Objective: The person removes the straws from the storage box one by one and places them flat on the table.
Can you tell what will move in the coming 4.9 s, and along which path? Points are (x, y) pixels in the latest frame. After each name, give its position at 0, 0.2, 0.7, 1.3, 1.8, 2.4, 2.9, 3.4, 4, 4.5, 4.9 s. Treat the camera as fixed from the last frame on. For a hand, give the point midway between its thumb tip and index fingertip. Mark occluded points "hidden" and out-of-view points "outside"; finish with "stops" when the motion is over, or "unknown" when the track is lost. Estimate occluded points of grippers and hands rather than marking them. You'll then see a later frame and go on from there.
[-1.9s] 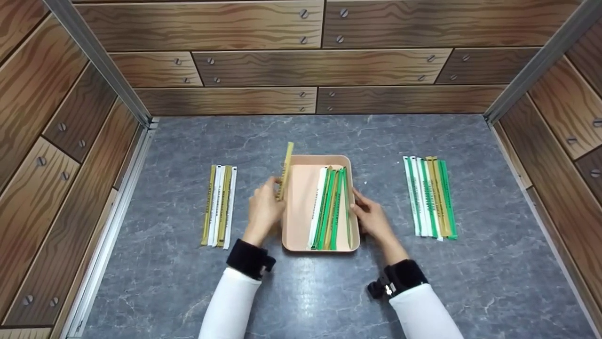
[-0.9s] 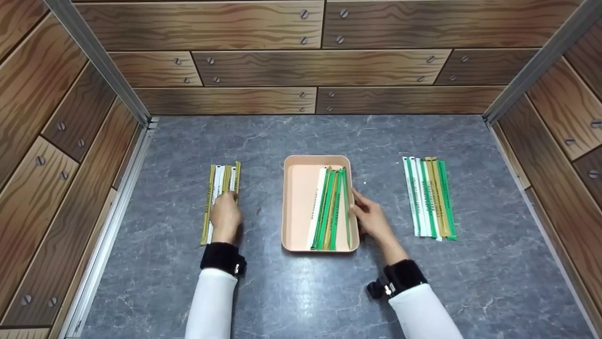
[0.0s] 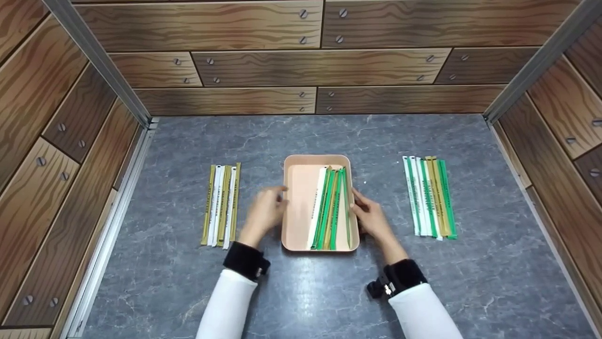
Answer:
white wrapped straw: (315, 206) (315, 206) (317, 204) (308, 203) (305, 204) (303, 204) (307, 194) (267, 187) (236, 198) (244, 202) (244, 202)
left hand: (296, 198) (315, 207) (326, 219) (320, 216) (314, 219) (312, 220) (310, 205) (273, 198) (244, 208) (249, 205) (295, 204)

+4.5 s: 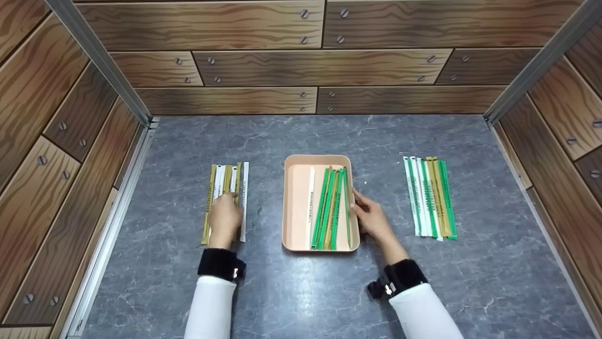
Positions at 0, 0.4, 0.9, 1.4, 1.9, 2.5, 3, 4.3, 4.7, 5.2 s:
white wrapped straw: (310, 206) (310, 206) (311, 202) (308, 203) (306, 203) (307, 200) (294, 187) (240, 200) stops
left hand: (249, 205) (296, 204) (324, 213) (319, 215) (313, 211) (313, 209) (301, 195) (247, 203) (266, 198) (327, 215)

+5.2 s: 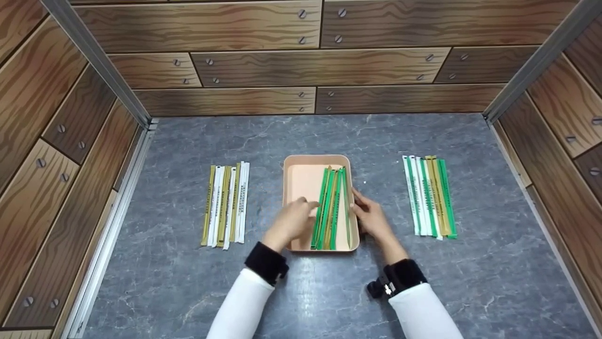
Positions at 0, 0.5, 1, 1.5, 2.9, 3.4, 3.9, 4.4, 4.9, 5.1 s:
green wrapped straw: (320, 207) (320, 207) (308, 202) (305, 202) (307, 193) (274, 179) (239, 195) (237, 199) stops
left hand: (326, 215) (337, 228) (320, 222) (314, 220) (312, 208) (280, 196) (251, 207) (251, 211) (308, 207) (313, 210)

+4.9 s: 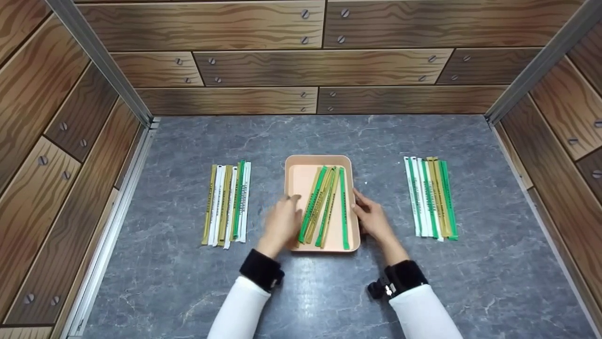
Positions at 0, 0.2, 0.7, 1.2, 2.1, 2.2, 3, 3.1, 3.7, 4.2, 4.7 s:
gold wrapped straw: (308, 205) (308, 204) (308, 204) (310, 205) (294, 199) (286, 194) (235, 196) stops
left hand: (309, 207) (314, 210) (314, 215) (316, 215) (307, 204) (301, 200) (247, 201) (245, 202) (250, 201) (287, 192) (296, 189)

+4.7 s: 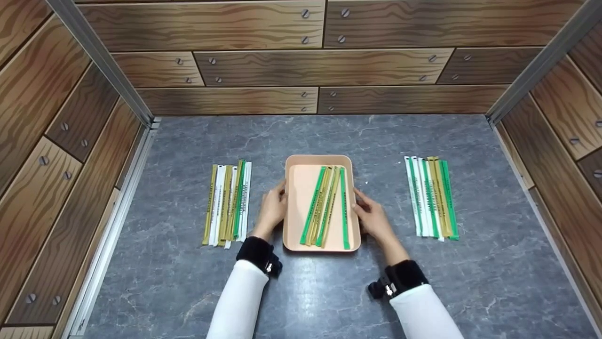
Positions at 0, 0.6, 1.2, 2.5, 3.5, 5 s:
green wrapped straw: (344, 208) (344, 208) (345, 206) (337, 206) (426, 192) (428, 197)
right hand: (360, 199) (365, 193) (342, 208) (346, 209) (431, 198) (337, 211)

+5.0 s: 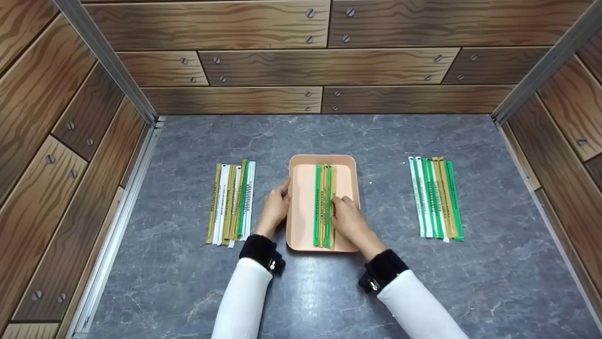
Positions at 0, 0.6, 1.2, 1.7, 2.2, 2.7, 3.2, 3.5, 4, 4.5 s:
gold wrapped straw: (333, 207) (337, 208) (339, 197) (373, 184) (417, 186) (422, 190) (412, 195) stops
right hand: (340, 212) (342, 216) (345, 200) (382, 191) (424, 193) (431, 196) (405, 195) (361, 201) (328, 215) (337, 213)

